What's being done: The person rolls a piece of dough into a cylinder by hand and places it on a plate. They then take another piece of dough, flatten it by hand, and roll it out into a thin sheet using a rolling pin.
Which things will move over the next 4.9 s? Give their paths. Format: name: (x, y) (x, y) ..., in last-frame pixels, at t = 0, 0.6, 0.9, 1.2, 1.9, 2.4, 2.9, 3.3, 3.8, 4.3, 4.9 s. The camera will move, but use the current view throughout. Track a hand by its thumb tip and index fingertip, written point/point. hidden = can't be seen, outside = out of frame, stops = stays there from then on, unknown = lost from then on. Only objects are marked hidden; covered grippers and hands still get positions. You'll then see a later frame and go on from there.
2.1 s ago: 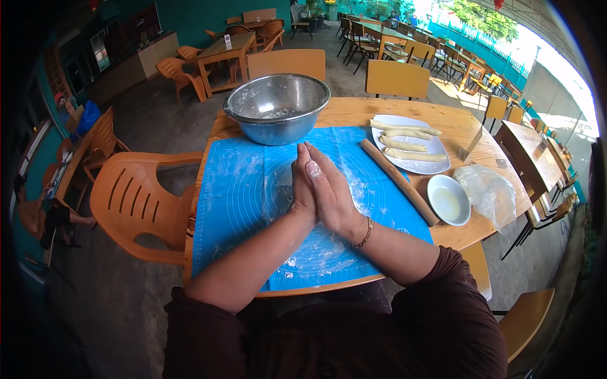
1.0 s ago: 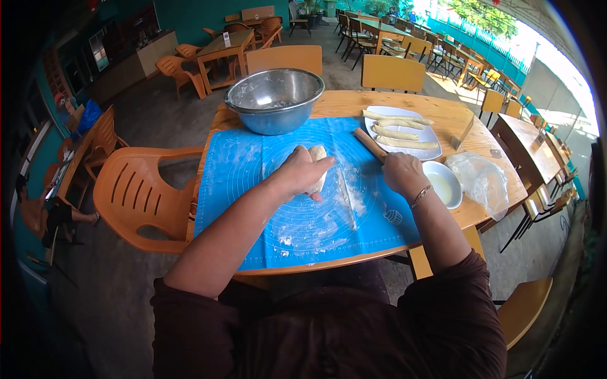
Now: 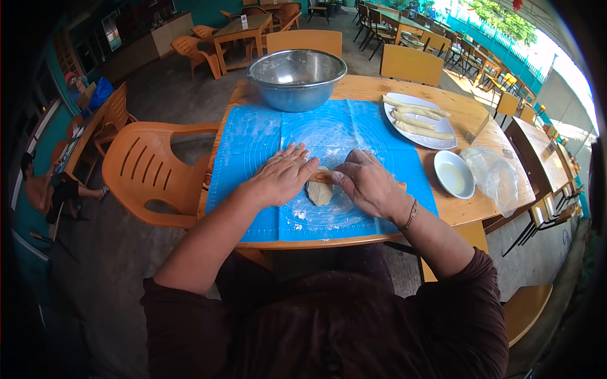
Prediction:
wooden rolling pin: (334, 177) (330, 183) (326, 194) (325, 191) (324, 160) (323, 175) (322, 152) (323, 155) (322, 159) (331, 132) (369, 113)
piece of pale dough: (320, 188) (319, 188) (318, 192) (317, 193) (319, 188) (318, 192) (317, 183) (317, 184) (314, 178) (315, 146) (322, 144)
left hand: (314, 163)/(304, 151) (318, 197)/(293, 162) (318, 237)/(292, 183) (322, 225)/(293, 174) (316, 136)/(291, 130) (315, 155)/(295, 142) (292, 123)/(267, 115) (298, 162)/(290, 154) (292, 170)/(290, 158) (299, 118)/(293, 103) (315, 141)/(318, 133)
right hand: (338, 181)/(336, 168) (328, 183)/(353, 145) (329, 217)/(353, 171) (328, 208)/(350, 168) (327, 132)/(345, 117) (327, 154)/(346, 128) (330, 104)/(348, 103) (350, 158)/(346, 153) (350, 165)/(346, 156) (353, 125)/(356, 133) (392, 149)/(400, 148)

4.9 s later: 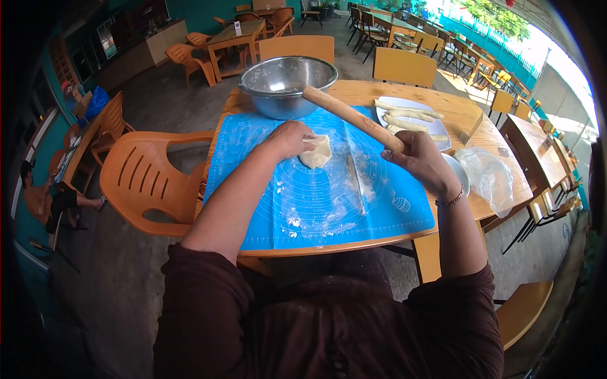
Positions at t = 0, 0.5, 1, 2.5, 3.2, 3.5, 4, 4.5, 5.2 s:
wooden rolling pin: (358, 120) (387, 120) (363, 162) (309, 211) (304, 235) (304, 239) (338, 230) (346, 175) (333, 144)
piece of pale dough: (315, 152) (331, 143) (309, 197) (312, 209) (302, 218) (302, 220) (314, 216) (308, 233) (316, 165)
left hand: (308, 148)/(311, 140) (327, 111)/(329, 118) (291, 167)/(286, 166) (308, 196)/(299, 167) (291, 255)/(284, 216) (282, 248)/(279, 216) (309, 210)/(303, 192) (326, 225)/(316, 210) (257, 93)/(250, 91)
right hand: (384, 155)/(393, 153) (406, 163)/(412, 163) (388, 188)/(393, 183) (327, 221)/(345, 179) (335, 267)/(330, 226) (340, 252)/(325, 234) (386, 244)/(380, 228) (336, 238)/(336, 220) (353, 156)/(353, 147)

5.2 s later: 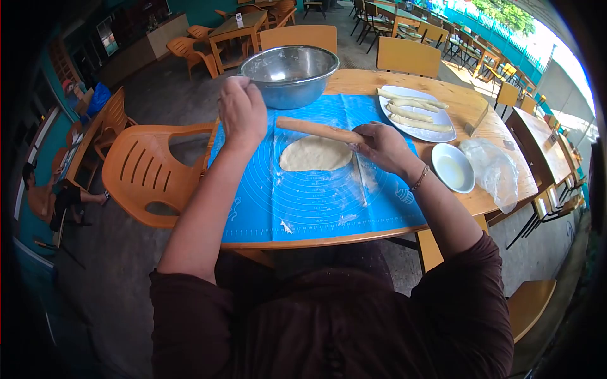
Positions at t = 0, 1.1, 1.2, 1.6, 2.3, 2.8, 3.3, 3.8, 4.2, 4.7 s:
wooden rolling pin: (334, 134) (319, 165) (319, 168) (321, 186) (320, 159) (311, 142) (312, 146) (310, 131) (309, 130) (312, 141)
piece of pale dough: (316, 154) (322, 156) (323, 157) (316, 166) (322, 168) (318, 165) (318, 163) (316, 160) (316, 158) (318, 163)
left hand: (254, 82)/(248, 80) (319, 148)/(297, 129) (319, 156)/(297, 135) (309, 200)/(296, 171) (296, 164)/(302, 151) (302, 124)/(283, 116) (303, 131)/(281, 121) (276, 117)/(264, 110) (272, 111)/(260, 107) (284, 127)/(264, 123)
right hand: (354, 146)/(354, 136) (334, 149)/(354, 125) (337, 157)/(356, 129) (345, 201)/(359, 162) (348, 155)/(349, 140) (328, 119)/(338, 103) (329, 126)/(343, 106) (329, 104)/(344, 95) (326, 101)/(342, 90) (332, 116)/(355, 99)

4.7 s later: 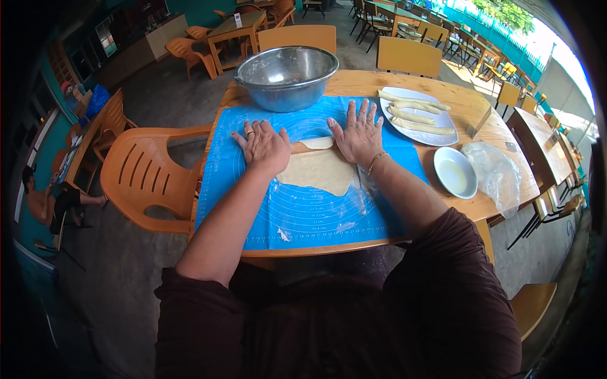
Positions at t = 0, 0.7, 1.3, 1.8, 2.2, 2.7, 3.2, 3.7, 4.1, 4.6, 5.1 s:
wooden rolling pin: (311, 145) (317, 173) (317, 151) (314, 133) (311, 125) (305, 111) (345, 80) (356, 103) (368, 111) (390, 77) (322, 126)
piece of pale dough: (318, 169) (320, 184) (320, 173) (316, 163) (320, 154) (320, 154) (323, 158) (322, 157) (320, 151) (336, 149) (314, 162)
left hand: (282, 131)/(262, 127) (293, 196)/(271, 165) (294, 147)/(270, 130) (284, 119)/(269, 119) (300, 119)/(295, 118) (320, 158)/(316, 144) (325, 124)/(322, 108) (333, 127)/(320, 116) (331, 118)/(319, 117) (308, 113)/(306, 111) (261, 132)/(249, 122)
right hand: (332, 120)/(356, 101) (353, 191)/(372, 153) (343, 148)/(358, 125) (331, 108)/(343, 103) (332, 95)/(341, 97) (329, 115)/(332, 112) (364, 121)/(364, 121) (366, 148)/(363, 148) (360, 153)/(366, 154) (379, 149)/(391, 148) (338, 141)/(347, 133)

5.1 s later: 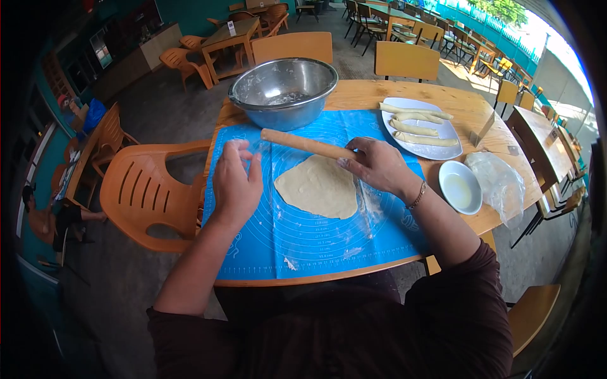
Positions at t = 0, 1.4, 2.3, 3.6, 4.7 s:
wooden rolling pin: (324, 149) (313, 171) (315, 198) (335, 171) (325, 183)
piece of pale dough: (318, 187) (330, 185) (318, 191) (319, 206) (319, 206)
left hand: (261, 159)/(248, 148) (329, 181)/(314, 150) (317, 223)/(306, 189) outside/(173, 372) (273, 170)/(273, 159)
right hand: (342, 165)/(351, 154) (334, 167)/(341, 147) (329, 218)/(348, 179) (379, 200)/(369, 180) (361, 197)/(354, 178)

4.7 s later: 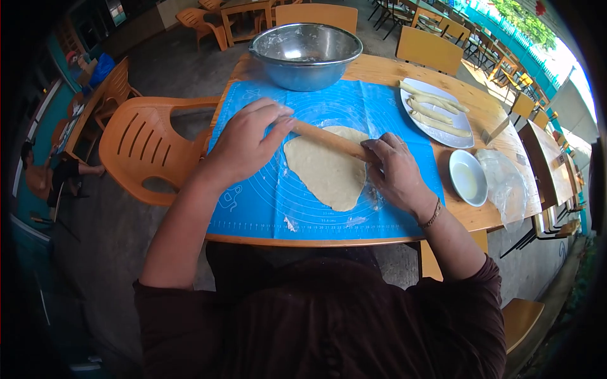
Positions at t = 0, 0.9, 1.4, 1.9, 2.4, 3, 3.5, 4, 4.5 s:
wooden rolling pin: (340, 143) (320, 159) (307, 177) (302, 202) (329, 186) (329, 127) (381, 98) (392, 114) (377, 116)
piece of pale dough: (328, 169) (329, 173) (322, 174) (317, 176) (323, 181) (323, 183) (340, 183) (358, 151) (351, 145)
left hand: (289, 120)/(290, 110) (322, 136)/(314, 119) (298, 169)/(294, 141) (278, 240)/(273, 191) (276, 110)/(282, 116) (298, 154)/(286, 144) (305, 163)/(296, 160) (356, 142)/(343, 107) (340, 188)/(339, 171)
right hand: (373, 165)/(368, 145) (334, 149)/(359, 124) (320, 186)/(353, 146) (317, 235)/(330, 188) (369, 210)/(370, 186) (348, 147)/(356, 141) (380, 157)/(386, 157) (399, 151)/(407, 147) (394, 138)/(399, 131)

